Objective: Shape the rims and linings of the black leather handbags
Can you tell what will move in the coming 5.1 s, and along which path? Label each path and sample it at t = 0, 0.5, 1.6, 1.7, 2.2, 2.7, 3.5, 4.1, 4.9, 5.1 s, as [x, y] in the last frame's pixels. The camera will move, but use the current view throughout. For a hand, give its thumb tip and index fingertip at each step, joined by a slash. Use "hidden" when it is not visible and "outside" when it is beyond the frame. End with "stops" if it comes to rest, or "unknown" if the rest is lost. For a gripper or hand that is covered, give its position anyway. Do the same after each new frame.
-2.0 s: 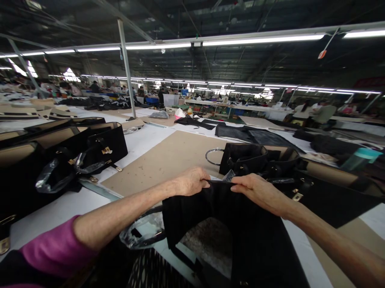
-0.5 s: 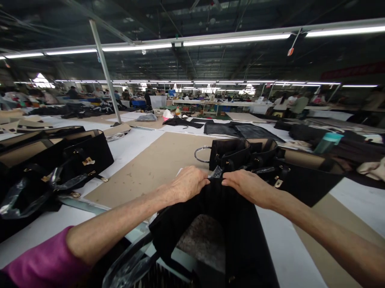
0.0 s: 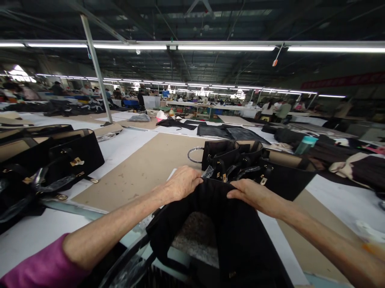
black leather handbag: [214, 230] [206, 234] [225, 218] [224, 215] [226, 212] [225, 212] [224, 215] [223, 215] [225, 212] [225, 212]
right hand: [228, 192]/[237, 199] [230, 197]/[223, 186] [225, 178]/[223, 172] [223, 176]/[221, 170] [216, 171]/[211, 170] [214, 171]/[211, 173] [213, 177]/[207, 179] [215, 182]/[209, 185] [215, 171]/[214, 173] [215, 171]/[214, 173]

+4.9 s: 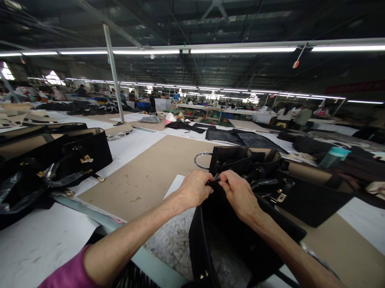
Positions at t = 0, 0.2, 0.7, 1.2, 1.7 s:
left hand: [212, 190]/[214, 188] [218, 188]/[214, 186] [217, 185]/[220, 188] [225, 186]/[218, 191] [219, 181]/[216, 188]
right hand: [224, 182]/[223, 185] [225, 183]/[223, 184] [226, 183]/[223, 177] [226, 181]/[223, 185] [225, 178]/[223, 182]

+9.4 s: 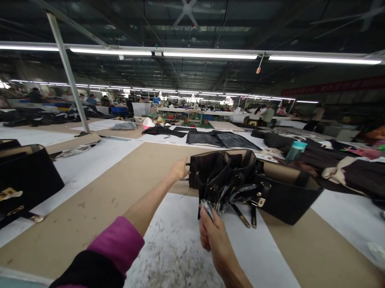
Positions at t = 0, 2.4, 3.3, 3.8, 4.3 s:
black leather handbag: [209, 176] outside [176, 279] [174, 278] [173, 278]
left hand: [188, 173]/[187, 160] [158, 225]/[164, 213] [163, 200]/[166, 200] [174, 205]/[172, 204] [173, 202]/[169, 201]
right hand: [202, 210]/[200, 217] outside/[247, 262] [226, 247]/[220, 232] [223, 244]/[223, 239] [226, 235]/[225, 235]

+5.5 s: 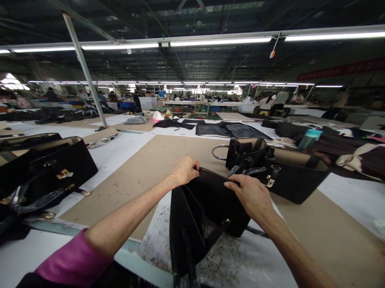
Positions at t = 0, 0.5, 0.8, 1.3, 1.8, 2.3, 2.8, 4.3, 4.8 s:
black leather handbag: [208, 212] [204, 213] [204, 213] [205, 213] [206, 212] [204, 211] [206, 213] [223, 236] [220, 233]
left hand: [197, 174]/[197, 175] [197, 173]/[196, 173] [197, 172]/[197, 173] [198, 176]/[196, 168] [188, 176]/[189, 172] [188, 171]/[189, 173] [188, 184]/[192, 171] [197, 178]/[198, 180] [196, 177]/[200, 171]
right hand: [227, 182]/[228, 186] [225, 180]/[228, 183] [216, 176]/[219, 180] [206, 171]/[208, 175] [204, 170]/[207, 174] [198, 168]/[203, 170] [193, 172]/[198, 169] [212, 181]/[217, 182] [210, 178]/[214, 182]

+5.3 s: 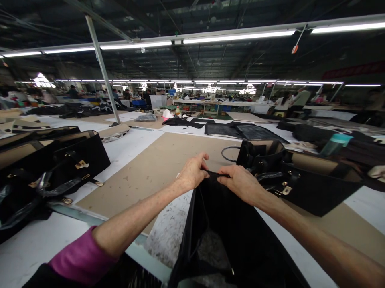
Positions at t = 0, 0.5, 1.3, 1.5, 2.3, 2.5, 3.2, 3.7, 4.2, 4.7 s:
black leather handbag: [230, 238] [227, 236] [223, 232] [223, 233] [218, 230] [216, 225] [209, 235] [197, 242] [193, 243] [192, 238]
left hand: [207, 176]/[210, 161] [203, 180]/[203, 168] [201, 178]/[201, 162] [201, 178]/[199, 162] [188, 234]/[180, 191] [181, 211]/[184, 192] [170, 199]/[176, 192] [169, 206]/[175, 198] [170, 206]/[172, 201] [171, 195]/[174, 197]
right hand: [222, 180]/[224, 185] [211, 179]/[215, 184] [208, 177]/[215, 183] [206, 178]/[209, 181] [215, 168]/[216, 172] [221, 171]/[220, 173] [226, 192]/[223, 189] [195, 200]/[192, 200] [189, 202]/[200, 213] [191, 190]/[199, 198]

